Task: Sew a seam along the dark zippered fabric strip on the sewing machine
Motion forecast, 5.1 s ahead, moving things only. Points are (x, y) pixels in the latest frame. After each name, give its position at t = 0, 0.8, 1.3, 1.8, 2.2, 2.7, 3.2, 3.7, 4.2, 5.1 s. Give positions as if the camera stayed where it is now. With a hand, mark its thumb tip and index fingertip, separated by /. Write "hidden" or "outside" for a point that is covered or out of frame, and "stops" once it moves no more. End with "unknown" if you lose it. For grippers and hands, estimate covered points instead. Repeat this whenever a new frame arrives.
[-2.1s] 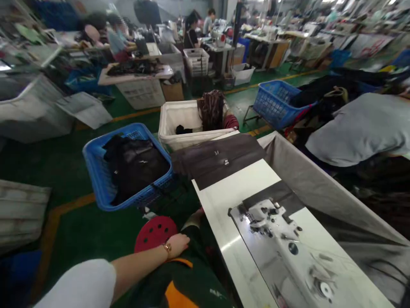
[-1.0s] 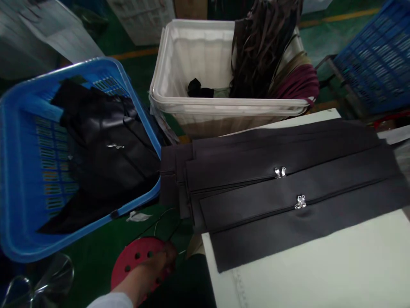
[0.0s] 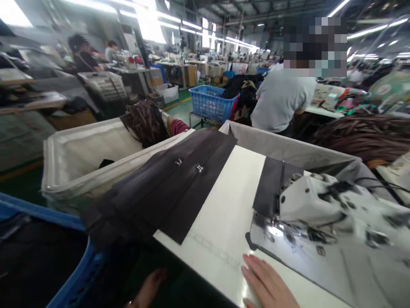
dark zippered fabric strip: (199, 170) (257, 215) outside outside outside outside outside outside outside outside
left hand: (171, 274)/(174, 277) outside outside outside outside outside outside unknown
right hand: (251, 299)/(243, 271) outside unknown

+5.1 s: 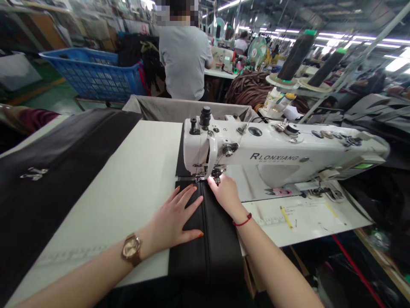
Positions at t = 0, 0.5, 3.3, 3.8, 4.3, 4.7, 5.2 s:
dark zippered fabric strip: (207, 264) (207, 261) (212, 261) (211, 233) (210, 217) (209, 212) (210, 217)
left hand: (201, 232)/(204, 198) (201, 230)/(205, 197) outside/(214, 288) (200, 262)/(210, 236) (200, 226)/(209, 208) (199, 211)/(207, 199) (211, 219)/(221, 209)

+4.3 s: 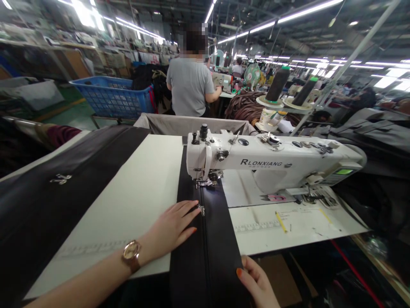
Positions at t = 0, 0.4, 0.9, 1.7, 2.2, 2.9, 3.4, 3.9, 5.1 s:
dark zippered fabric strip: (203, 218) (203, 213) (203, 217) (202, 208) (202, 208) (201, 205) (199, 204) (198, 201) (195, 191)
left hand: (194, 226)/(202, 210) (194, 212)/(201, 202) (203, 217)/(212, 209) (190, 240)/(202, 223) (189, 241)/(202, 223) unknown
right hand: (238, 267)/(240, 277) (241, 267)/(242, 275) (241, 268)/(241, 275) (205, 195)/(205, 192) (200, 185)/(207, 188) (217, 170)/(220, 182) (217, 294)/(208, 278) (221, 298)/(211, 287) (225, 234)/(215, 229)

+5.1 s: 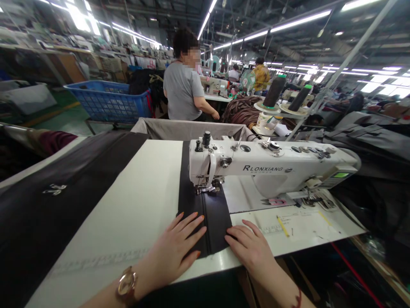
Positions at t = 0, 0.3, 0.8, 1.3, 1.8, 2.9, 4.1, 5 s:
dark zippered fabric strip: (202, 198) (201, 195) (194, 187) (188, 174) (187, 167) (180, 158) (174, 190) (174, 185)
left hand: (195, 249)/(208, 230) (195, 248)/(207, 228) (194, 236)/(201, 217) (194, 218)/(199, 205) (196, 205)/(199, 193) (184, 198)/(184, 184) (171, 203)/(181, 196) (175, 202)/(181, 193)
right hand: (236, 243)/(225, 239) (229, 228)/(223, 225) (225, 210)/(224, 210) (221, 196)/(222, 198) (222, 190)/(225, 195) (218, 188)/(220, 189) (267, 240)/(258, 234) (339, 219)/(329, 212)

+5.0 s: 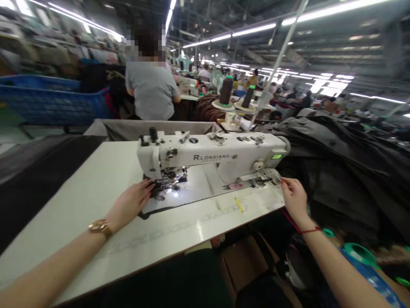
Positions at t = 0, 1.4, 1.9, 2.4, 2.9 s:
dark zippered fabric strip: (147, 178) (147, 162) stops
small metal thread snips: (275, 179) (189, 193) (163, 188) (162, 187) (168, 196)
right hand: (285, 183)/(279, 181) (189, 197)/(192, 190) (166, 189)/(169, 189) (164, 189)/(167, 190) (168, 197)/(169, 196)

